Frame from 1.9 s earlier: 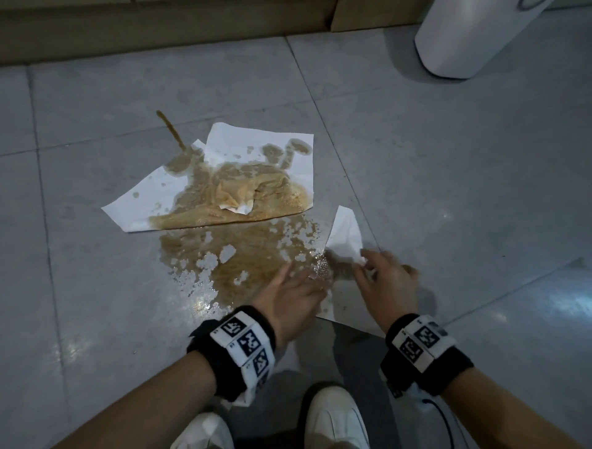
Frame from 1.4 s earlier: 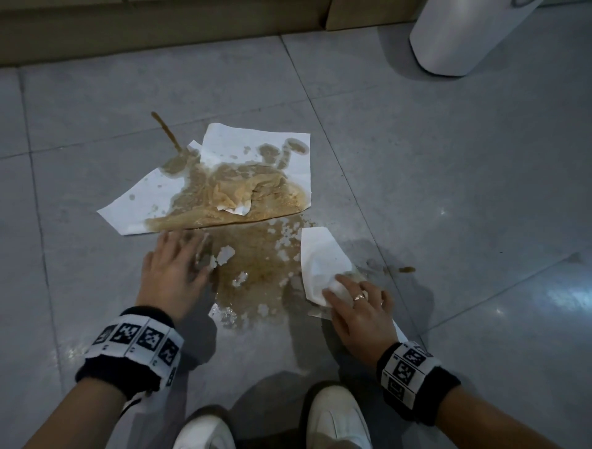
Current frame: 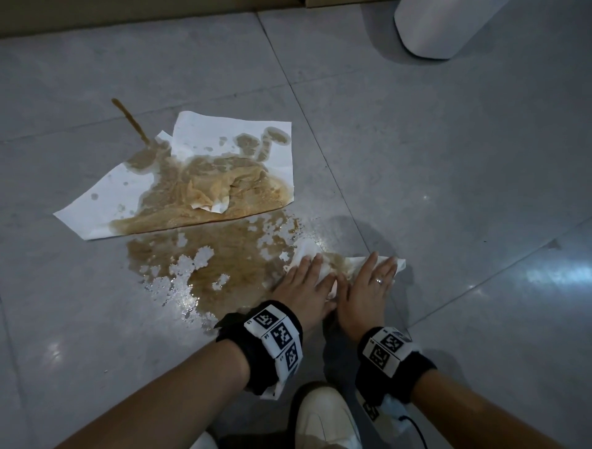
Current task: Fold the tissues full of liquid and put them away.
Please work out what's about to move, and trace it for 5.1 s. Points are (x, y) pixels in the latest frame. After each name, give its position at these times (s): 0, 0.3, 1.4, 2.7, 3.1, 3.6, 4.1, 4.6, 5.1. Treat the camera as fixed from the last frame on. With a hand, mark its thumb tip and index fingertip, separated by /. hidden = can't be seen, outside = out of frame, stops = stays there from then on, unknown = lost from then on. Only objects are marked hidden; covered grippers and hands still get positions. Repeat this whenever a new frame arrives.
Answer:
small crumpled white tissue: (340, 267) (343, 265) (329, 264) (339, 248) (312, 248) (241, 280) (229, 278) (232, 268) (232, 269)
left hand: (337, 299)/(335, 266) (337, 298)/(335, 263) (288, 259)/(300, 239) (188, 291)/(122, 243) (173, 318)/(103, 252) (174, 335)/(104, 254) (174, 333)/(103, 254) (219, 315)/(221, 307) (234, 303)/(233, 267)
right hand: (339, 274)/(375, 253) (342, 269)/(382, 255) (309, 256)/(360, 244) (336, 246)/(370, 233) (315, 247)/(338, 225) (240, 270)/(267, 238) (222, 281)/(233, 253) (226, 280)/(252, 242) (239, 321)/(250, 297)

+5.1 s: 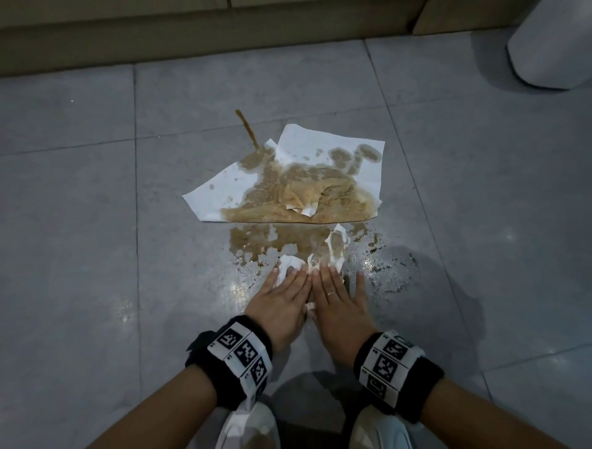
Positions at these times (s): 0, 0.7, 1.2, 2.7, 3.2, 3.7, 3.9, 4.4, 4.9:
small crumpled white tissue: (311, 268) (309, 269) (298, 270) (321, 228) (321, 224) (293, 260) (294, 257) (281, 278) (289, 233)
left hand: (311, 300)/(312, 267) (249, 301)/(190, 259) (245, 300)/(192, 260) (246, 301)/(191, 261) (253, 301)/(187, 258) (249, 285)/(193, 225) (244, 299)/(194, 226) (241, 304)/(195, 226) (246, 281)/(196, 226)
right hand: (310, 318)/(320, 299) (311, 272)/(323, 238) (298, 288)/(296, 260) (333, 258)/(316, 224) (327, 241)/(310, 218) (297, 282)/(280, 253) (308, 269)/(283, 249) (305, 327)/(283, 298) (298, 259)/(280, 238)

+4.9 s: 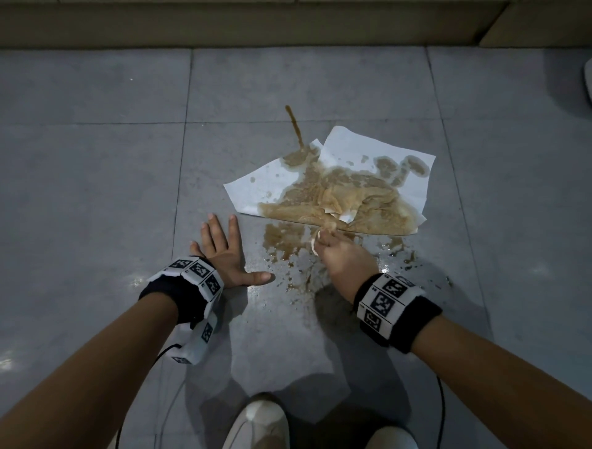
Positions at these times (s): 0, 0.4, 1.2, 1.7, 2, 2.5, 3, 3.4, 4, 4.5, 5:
small crumpled white tissue: (323, 236) (293, 234) (346, 215) (346, 215) (346, 215) (346, 215) (346, 215) (346, 215) (346, 215) (346, 215) hidden
large brown-soaked tissues: (339, 189) (339, 189) (339, 189) (329, 182) (328, 181) (312, 185) (321, 194) (314, 188) (314, 188) (309, 183) (292, 186)
left hand: (275, 278)/(232, 216) (280, 270)/(233, 216) (282, 257)/(235, 217) (275, 246)/(235, 218) (273, 243)/(233, 219) (278, 246)/(236, 219) (273, 243)/(236, 217) (272, 241)/(236, 218) (272, 238)/(237, 217) (283, 252)/(234, 215) (278, 282)/(231, 217)
right hand: (330, 264)/(314, 240) (308, 256)/(284, 233) (401, 169)/(404, 150) (417, 164)/(413, 166) (410, 162)/(400, 158) (373, 229)/(366, 228) (426, 224)/(416, 225) (348, 224)/(371, 190) (360, 188)/(388, 208) (366, 181)/(370, 173) (328, 219)/(317, 184)

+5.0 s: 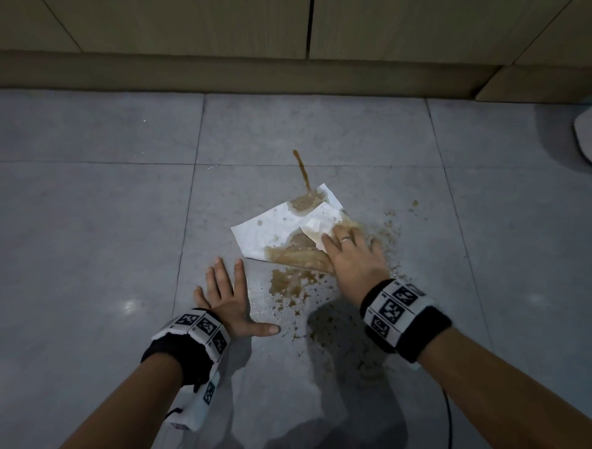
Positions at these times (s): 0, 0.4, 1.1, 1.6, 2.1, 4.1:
large brown-soaked tissues: (301, 235) (298, 233) (306, 230) (304, 231) (321, 222) (323, 224)
right hand: (335, 266)/(324, 230) (347, 244)/(332, 243) (324, 222)/(320, 193) (319, 218)/(336, 197) (258, 238)/(253, 232) unknown

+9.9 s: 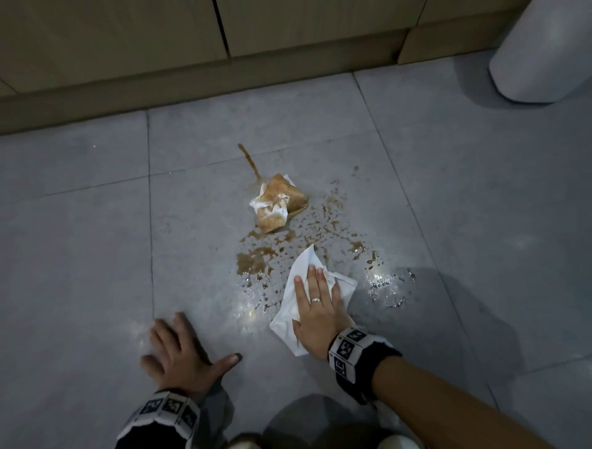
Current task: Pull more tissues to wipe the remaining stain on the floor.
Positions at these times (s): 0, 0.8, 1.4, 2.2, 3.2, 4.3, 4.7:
fresh white paper towel: (311, 300) (317, 296) (312, 296) (317, 283) (284, 322) (378, 282) (375, 280)
left hand: (243, 349)/(181, 314) (300, 325)/(312, 294) (233, 346)/(182, 287) (236, 350)/(182, 286) (236, 353)/(183, 286) (250, 343)/(188, 292) (244, 354)/(190, 292)
right hand: (291, 342)/(303, 285) (320, 338)/(326, 304) (276, 318)/(297, 282) (292, 282)/(304, 254) (264, 349)/(250, 304) (342, 274)/(369, 260) (342, 278)/(372, 256)

